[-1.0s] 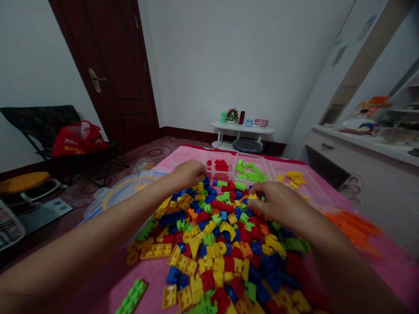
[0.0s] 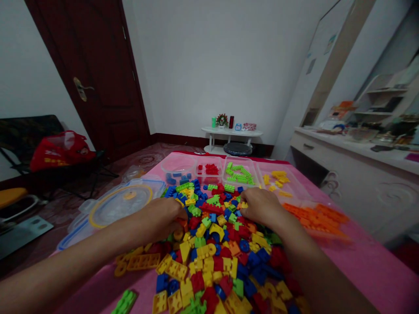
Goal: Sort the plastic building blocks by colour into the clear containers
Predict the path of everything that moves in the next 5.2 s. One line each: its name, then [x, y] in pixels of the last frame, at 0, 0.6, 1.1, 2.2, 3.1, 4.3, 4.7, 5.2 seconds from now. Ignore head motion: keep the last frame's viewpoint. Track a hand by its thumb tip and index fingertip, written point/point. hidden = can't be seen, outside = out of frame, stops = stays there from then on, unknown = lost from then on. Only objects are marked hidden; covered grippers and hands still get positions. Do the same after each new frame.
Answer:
orange rectangular brick: hidden [219, 195] [215, 203] hidden hidden hidden hidden hidden
small yellow block: [244, 206] [241, 201] [240, 205] [328, 148] [243, 183] hidden hidden hidden
long green bricks: [124, 303] hidden hidden hidden hidden [80, 302] [140, 262] [193, 227]
left hand: [182, 229]/[180, 230] [215, 190]/[220, 190] [215, 194]/[219, 193] [285, 173]/[291, 184] [219, 179]/[217, 181] [217, 147]/[221, 153] [214, 150]/[221, 156] [204, 162]/[207, 169]
right hand: [246, 207]/[245, 204] [245, 202]/[242, 198] [247, 206]/[242, 203] [306, 149]/[307, 150] [252, 171]/[242, 172] outside [144, 277]/[141, 269] [204, 213]/[192, 214]

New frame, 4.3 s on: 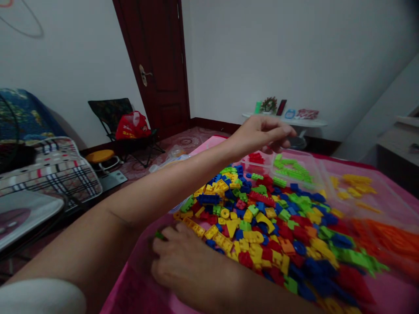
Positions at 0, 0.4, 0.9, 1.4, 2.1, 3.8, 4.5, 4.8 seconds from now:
long yellow brick: [193, 227] [193, 227] [193, 227] [193, 227] [247, 199] hidden hidden hidden
long green bricks: [159, 235] [200, 224] [250, 210] stops
left hand: [294, 128]/[297, 137] [291, 131]/[296, 139] [264, 147]/[264, 155] [253, 158]/[253, 163] [251, 186]/[250, 185] [285, 179]/[289, 169] [279, 201]/[284, 200] [283, 214]/[295, 215]
right hand: [160, 273]/[163, 275] [197, 236]/[193, 229] [257, 200]/[242, 197] [222, 289]/[211, 262] [274, 195]/[273, 196] unknown

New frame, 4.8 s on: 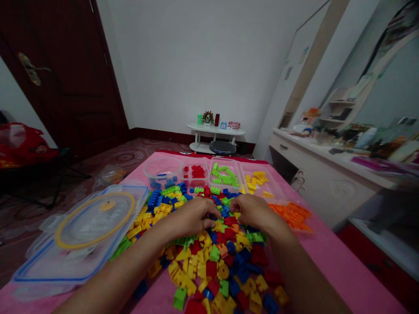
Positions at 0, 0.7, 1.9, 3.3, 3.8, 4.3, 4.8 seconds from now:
long green bricks: [183, 242] [183, 242] [183, 242] [183, 242] [183, 242] [183, 242] [199, 207]
left hand: [213, 225]/[221, 222] [222, 203]/[219, 192] [198, 204]/[204, 199] unknown
right hand: [243, 219]/[233, 212] [217, 211]/[214, 207] [225, 204]/[225, 200] [237, 208]/[232, 208] [219, 215]/[212, 214] [218, 193]/[218, 187] [205, 215]/[199, 204]

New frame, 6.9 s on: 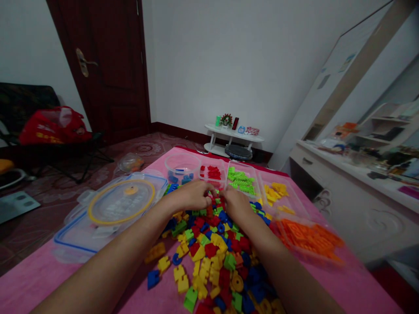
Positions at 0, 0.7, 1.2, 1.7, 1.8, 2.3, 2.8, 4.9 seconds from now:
handful of red blocks: [215, 200] [210, 191] [207, 194] hidden hidden hidden hidden hidden
left hand: [208, 200]/[217, 200] [217, 203]/[214, 200] [216, 178]/[220, 184] [224, 157]/[225, 158] [230, 171]/[231, 173] [218, 196]/[222, 195] [215, 197]/[217, 196] [226, 175]/[228, 176]
right hand: [226, 198]/[220, 197] [227, 198]/[228, 198] [248, 183]/[247, 177] [277, 177]/[272, 174] [276, 179]/[270, 177] [242, 201]/[235, 192] [238, 207]/[233, 197] [250, 162]/[245, 165]

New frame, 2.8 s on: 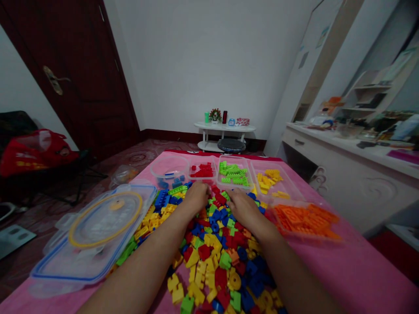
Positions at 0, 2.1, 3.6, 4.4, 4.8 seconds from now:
left hand: [207, 195]/[209, 194] [210, 171]/[213, 172] [236, 228]/[240, 221] stops
right hand: [231, 201]/[225, 192] [234, 153]/[231, 157] [304, 235]/[310, 244] [298, 196]/[298, 189] [318, 234]/[301, 230]

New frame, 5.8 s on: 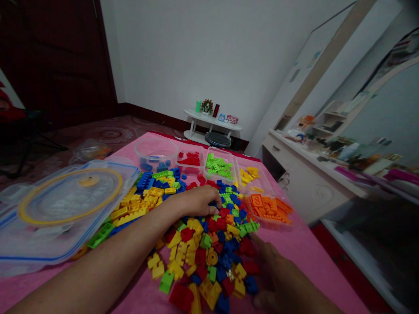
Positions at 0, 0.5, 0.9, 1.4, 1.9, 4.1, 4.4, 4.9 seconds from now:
left hand: [218, 213]/[221, 209] [214, 176]/[213, 179] [180, 134]/[183, 133] [138, 106]/[139, 101] [112, 93]/[108, 77] [119, 105]/[108, 102] [120, 107]/[108, 106] [126, 111]/[116, 103]
right hand: [263, 287]/[250, 234] [218, 218]/[216, 196] [174, 280]/[163, 258] [167, 227]/[164, 218] [114, 250]/[110, 237] [118, 190]/[127, 172] [136, 197]/[136, 194] [105, 235]/[110, 219]

